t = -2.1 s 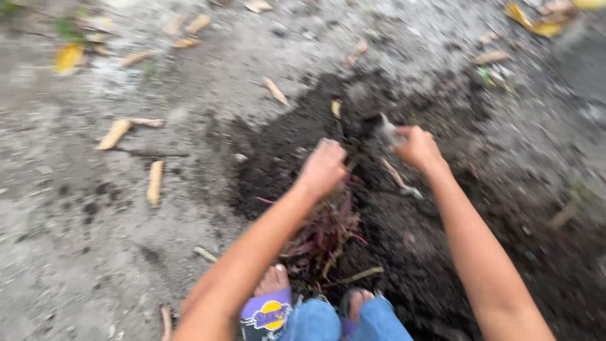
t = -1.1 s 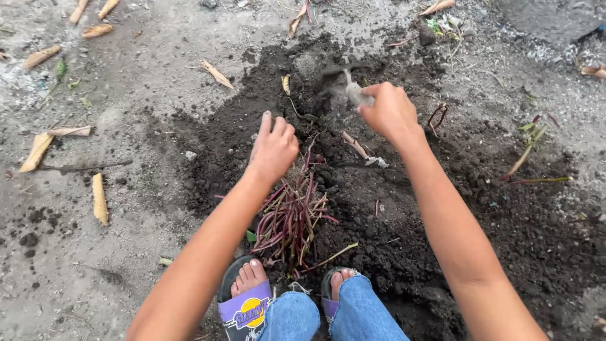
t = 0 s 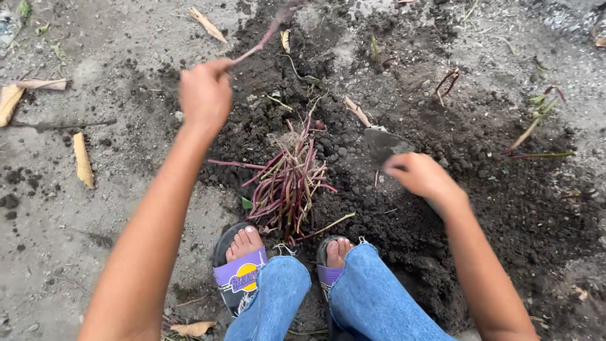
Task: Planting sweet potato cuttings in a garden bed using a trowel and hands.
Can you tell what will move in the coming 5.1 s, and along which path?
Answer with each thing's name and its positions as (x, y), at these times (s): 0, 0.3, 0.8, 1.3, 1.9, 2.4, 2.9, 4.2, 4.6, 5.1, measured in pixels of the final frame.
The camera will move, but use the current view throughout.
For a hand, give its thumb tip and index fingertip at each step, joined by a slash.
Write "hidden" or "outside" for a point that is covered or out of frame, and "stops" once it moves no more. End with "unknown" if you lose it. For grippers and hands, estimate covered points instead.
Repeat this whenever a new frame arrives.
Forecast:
hand trowel with wooden handle: (393, 153) (411, 182) stops
thin purple sweet potato cutting: (258, 45) (285, 79) (279, 100) (298, 109) (292, 135) hidden hidden hidden hidden hidden
bunch of rooted sweet potato cuttings: hidden hidden hidden hidden hidden (306, 177) (314, 182) (281, 136) (279, 141) (295, 135)
left hand: (222, 74)/(235, 63) (271, 121)/(278, 117) (264, 133)/(275, 130) (272, 144)/(280, 146) (277, 173)/(283, 177) (297, 163)/(305, 162) (319, 173)/(312, 180) (247, 100)/(251, 81) (234, 105)/(233, 86) (246, 108)/(235, 91)
right hand: (390, 172)/(386, 176) (299, 194)/(292, 198) (296, 154)/(289, 164) (306, 151)/(280, 136) (309, 172)/(302, 170) (308, 163)/(297, 153) (331, 172)/(325, 161) (332, 201)/(321, 198) (335, 194)/(322, 190) (354, 158)/(348, 155)

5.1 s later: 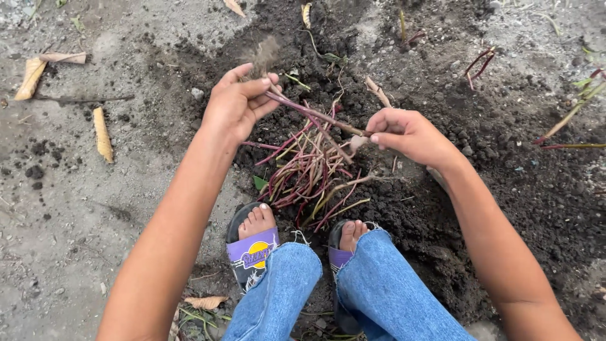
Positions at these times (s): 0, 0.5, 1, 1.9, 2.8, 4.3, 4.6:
bunch of rooted sweet potato cuttings: (312, 114) (317, 85) (409, 105) (402, 79) (329, 90) (293, 47) outside
left hand: (264, 83)/(252, 66) (287, 80)/(278, 67) (297, 119)/(300, 102) (322, 122)/(325, 114) (338, 133)/(339, 118) (283, 71)/(291, 73) outside
right hand: (372, 140)/(367, 137) (346, 131)/(327, 129) (406, 93)/(395, 101) (403, 106)/(392, 91) (333, 122)/(332, 109) unknown

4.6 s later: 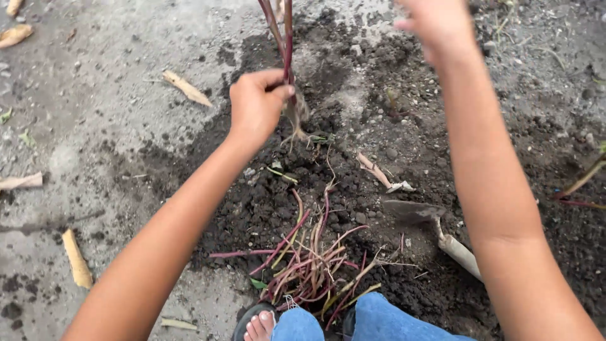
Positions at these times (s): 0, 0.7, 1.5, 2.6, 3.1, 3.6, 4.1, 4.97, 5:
bunch of rooted sweet potato cuttings: (287, 66) (360, 19) (339, 58) (297, 59) (290, 61) (289, 61) (287, 60) (289, 54) (293, 55)
left hand: (292, 91)/(295, 78) (347, 56)/(350, 48) (345, 87)/(352, 76) (311, 80)/(314, 76) (305, 84)/(308, 80) (305, 80)/(309, 76) (305, 84)/(308, 80) (309, 72)/(313, 67) (311, 72)/(315, 67)
right hand: outside (336, 76)/(333, 75) (351, 92)/(346, 97) (289, 125)/(315, 100) (284, 119)/(314, 102) (286, 119)/(313, 104) (290, 119)/(312, 106) (297, 131)/(319, 103) (298, 134)/(319, 106)

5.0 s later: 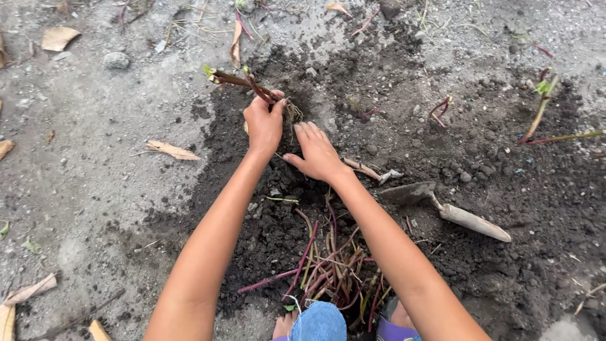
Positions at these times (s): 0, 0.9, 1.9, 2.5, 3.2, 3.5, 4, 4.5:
bunch of rooted sweet potato cuttings: (259, 90) (293, 95) (293, 101) (293, 102) (290, 100) (290, 97) (309, 97) (308, 95)
left hand: (279, 100)/(281, 94) (299, 113)/(300, 110) (298, 115)/(302, 114) (294, 117)/(299, 118) (293, 114)/(300, 114) (292, 115)/(300, 114) (294, 119)/(299, 112) (288, 125)/(275, 95)
right hand: (284, 157)/(295, 126) (312, 152)/(304, 137) (307, 106)/(308, 84) (306, 92)/(306, 100) (314, 121)/(302, 113) (318, 102)/(293, 90) (301, 107)/(293, 98) (300, 103)/(294, 96)

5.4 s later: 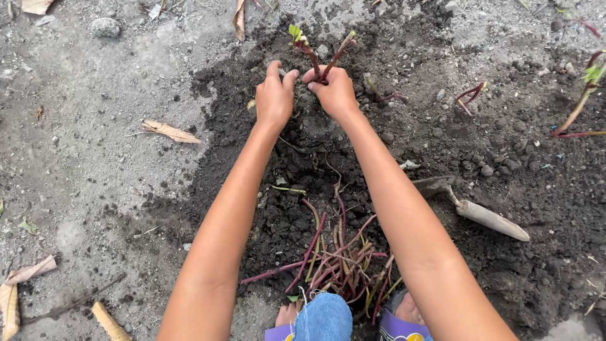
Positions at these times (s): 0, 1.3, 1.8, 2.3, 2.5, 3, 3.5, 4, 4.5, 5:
bunch of rooted sweet potato cuttings: (320, 72) (321, 74) (316, 72) (317, 74) (318, 75) (321, 72) (315, 57) (313, 63) (308, 63) (305, 62)
left hand: (293, 70)/(280, 64) (239, 135)/(252, 128) (298, 69)/(303, 82) (261, 148)/(272, 132) (281, 119)/(290, 114) (312, 99)/(302, 55) (321, 67)/(324, 71) (320, 74)/(322, 74) (316, 72)/(318, 73) (312, 71)/(315, 69)
right hand: (311, 85)/(303, 81) (311, 87)/(303, 86) (313, 84)/(305, 86) (311, 86)/(302, 87) (311, 87)/(302, 88) (311, 86)/(306, 80) (339, 97)/(339, 64) (327, 123)/(327, 101) (331, 93)/(329, 90) (317, 72)/(317, 86)

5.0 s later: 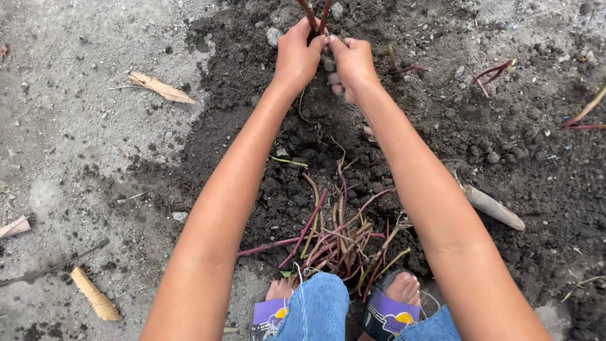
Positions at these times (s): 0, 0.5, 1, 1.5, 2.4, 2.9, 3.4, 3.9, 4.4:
bunch of rooted sweet potato cuttings: (317, 24) (321, 25) (323, 31) (322, 36) (325, 50) stops
left hand: (324, 35)/(328, 33) (327, 39)/(332, 35) (329, 44)/(333, 39) (325, 50)/(329, 51) (318, 65)/(321, 50) (319, 66)/(322, 51) (320, 68)/(322, 53) (318, 67)/(319, 60) (313, 72)/(316, 65)
right hand: (330, 36)/(329, 52) (344, 49)/(336, 39) (339, 42)/(349, 36) (337, 68)/(329, 71) (331, 32)/(325, 23) outside/(349, 23) (301, 12)/outside (296, 20)/(294, 10) (333, 23)/(324, 26)

